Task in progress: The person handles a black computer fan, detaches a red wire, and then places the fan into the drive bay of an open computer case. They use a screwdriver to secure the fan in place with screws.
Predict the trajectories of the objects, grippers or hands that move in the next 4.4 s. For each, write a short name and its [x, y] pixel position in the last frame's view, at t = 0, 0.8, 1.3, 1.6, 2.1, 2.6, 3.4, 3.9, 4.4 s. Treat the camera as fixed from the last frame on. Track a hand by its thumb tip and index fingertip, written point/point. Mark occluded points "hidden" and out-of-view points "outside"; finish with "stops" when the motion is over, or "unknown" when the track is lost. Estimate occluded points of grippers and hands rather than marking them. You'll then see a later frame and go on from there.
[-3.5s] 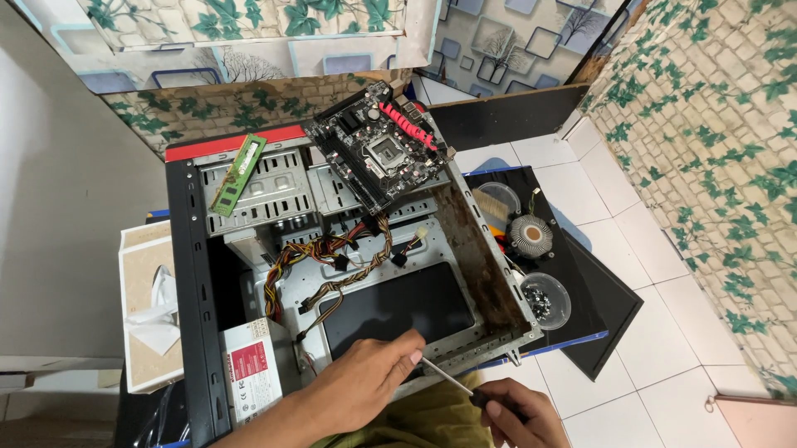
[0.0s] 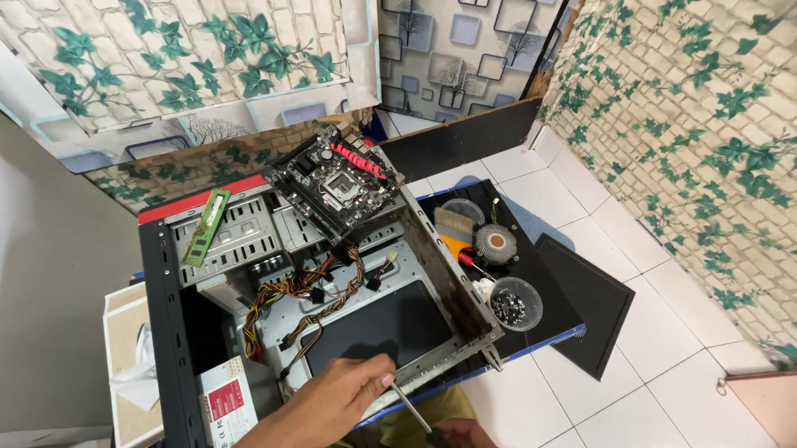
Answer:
black-handled screwdriver: [427, 428] [427, 427] outside outside outside outside outside outside outside
black computer fan: hidden hidden hidden hidden [386, 384] [389, 383] [363, 382] stops
left hand: [391, 374]/[377, 391] [385, 364]/[382, 378] [386, 377]/[386, 384] [380, 379]/[377, 398] [382, 386]/[378, 400] [388, 382]/[371, 401] [383, 385]/[372, 400] stops

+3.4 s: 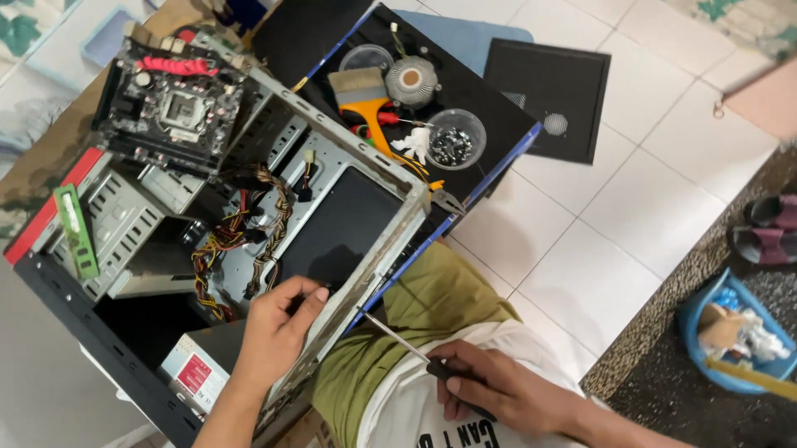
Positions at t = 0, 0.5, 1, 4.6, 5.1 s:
black computer fan: [303, 300] [306, 298] [308, 302] [336, 284] [327, 280]
left hand: [324, 293]/[322, 309] [325, 294]/[328, 305] [326, 295]/[327, 307] [327, 291]/[338, 287] [324, 291]/[321, 298]

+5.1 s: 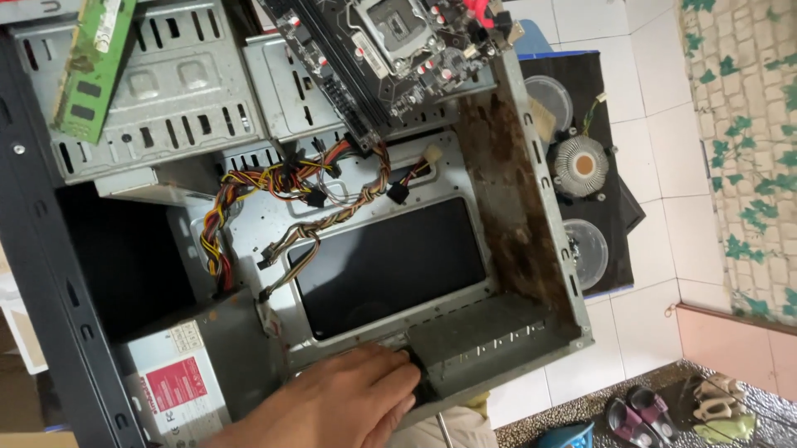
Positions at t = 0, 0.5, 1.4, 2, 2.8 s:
black computer fan: [418, 383] [407, 402] [417, 397] [419, 396] [419, 402]
left hand: [410, 397]/[398, 398] [404, 442]/[415, 380] [399, 437]/[411, 396] [403, 440]/[412, 400] [403, 443]/[418, 399]

